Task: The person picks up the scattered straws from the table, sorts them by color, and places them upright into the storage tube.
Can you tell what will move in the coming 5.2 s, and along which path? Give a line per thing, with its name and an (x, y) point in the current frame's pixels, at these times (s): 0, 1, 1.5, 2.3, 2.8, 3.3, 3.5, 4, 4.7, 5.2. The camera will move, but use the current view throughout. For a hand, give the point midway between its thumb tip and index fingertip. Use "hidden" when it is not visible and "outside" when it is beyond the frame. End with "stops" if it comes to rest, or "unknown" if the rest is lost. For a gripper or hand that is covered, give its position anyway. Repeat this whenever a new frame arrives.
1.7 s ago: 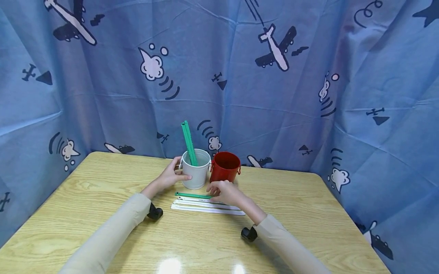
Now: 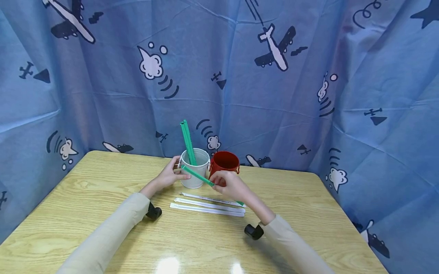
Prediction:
green wrapped straw: (213, 185) (199, 151) (198, 135) (200, 146) (197, 149) (193, 151) stops
left hand: (195, 166) (195, 165) (195, 165) (195, 165) (195, 165) (195, 165) (195, 165) (195, 165) (188, 168) (190, 177)
right hand: (219, 186) (207, 152) (207, 138) (207, 143) (206, 147) (206, 149) (206, 150) (214, 151) (229, 154) (236, 158)

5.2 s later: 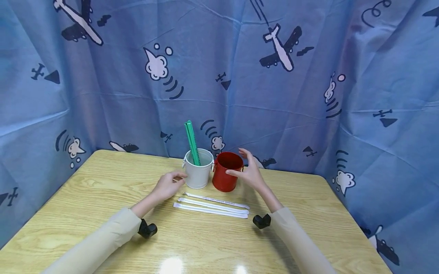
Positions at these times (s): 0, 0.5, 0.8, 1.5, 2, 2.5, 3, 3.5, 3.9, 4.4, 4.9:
thin white wrapped straw with print: (217, 200) (217, 200) (217, 200) (217, 200) (217, 202) (217, 201) (218, 202) (216, 199) (211, 194) (210, 181) (215, 172)
left hand: (193, 177) (213, 185) (220, 189) (222, 196) (224, 199) (224, 200) (225, 201) (221, 199) (216, 194) (216, 183) (223, 174)

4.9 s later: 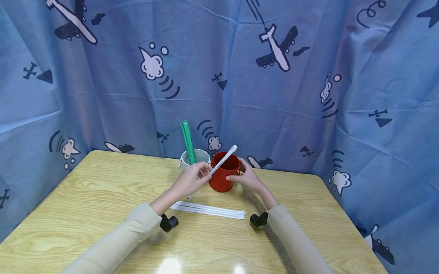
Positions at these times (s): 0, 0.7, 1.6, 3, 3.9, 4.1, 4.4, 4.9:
thin white wrapped straw with print: (211, 173) (221, 155) (219, 126) (222, 145) (227, 156) stops
left hand: (219, 174) (228, 157) (226, 130) (229, 146) (227, 151) (226, 154) (226, 161) (225, 180)

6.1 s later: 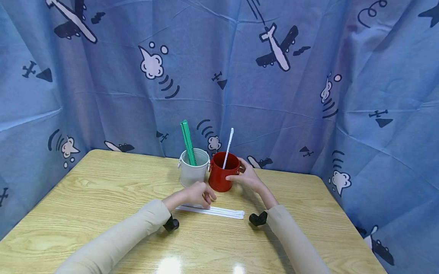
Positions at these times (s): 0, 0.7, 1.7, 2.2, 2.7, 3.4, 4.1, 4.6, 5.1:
white wrapped straw: (209, 209) (207, 206) (206, 198) (210, 183) (216, 168) (223, 148) (220, 132) (222, 132) (225, 144)
left hand: (219, 203) (214, 203) (213, 197) (219, 182) (225, 167) (231, 147) (228, 132) (229, 132) (232, 142)

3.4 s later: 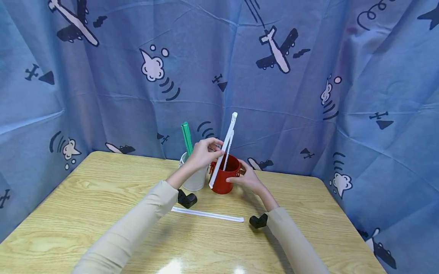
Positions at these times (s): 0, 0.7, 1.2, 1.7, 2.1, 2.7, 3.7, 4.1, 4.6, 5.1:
white wrapped straw: (224, 150) (221, 134) (222, 134) (225, 145) (227, 150) (226, 157) stops
left hand: (231, 148) (228, 134) (230, 134) (232, 144) (233, 149) (232, 150) (223, 175) (221, 190) (218, 212) (215, 214)

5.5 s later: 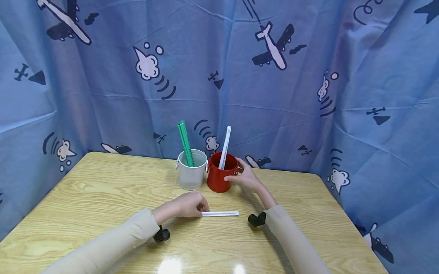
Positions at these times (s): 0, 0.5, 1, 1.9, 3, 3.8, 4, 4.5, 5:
white wrapped straw: (202, 215) (202, 209) (205, 201) (215, 175) (226, 136) (224, 135) (224, 142) (223, 153) (230, 158)
left hand: (211, 213) (210, 208) (213, 200) (225, 173) (233, 134) (231, 134) (231, 140) (226, 147) (225, 148)

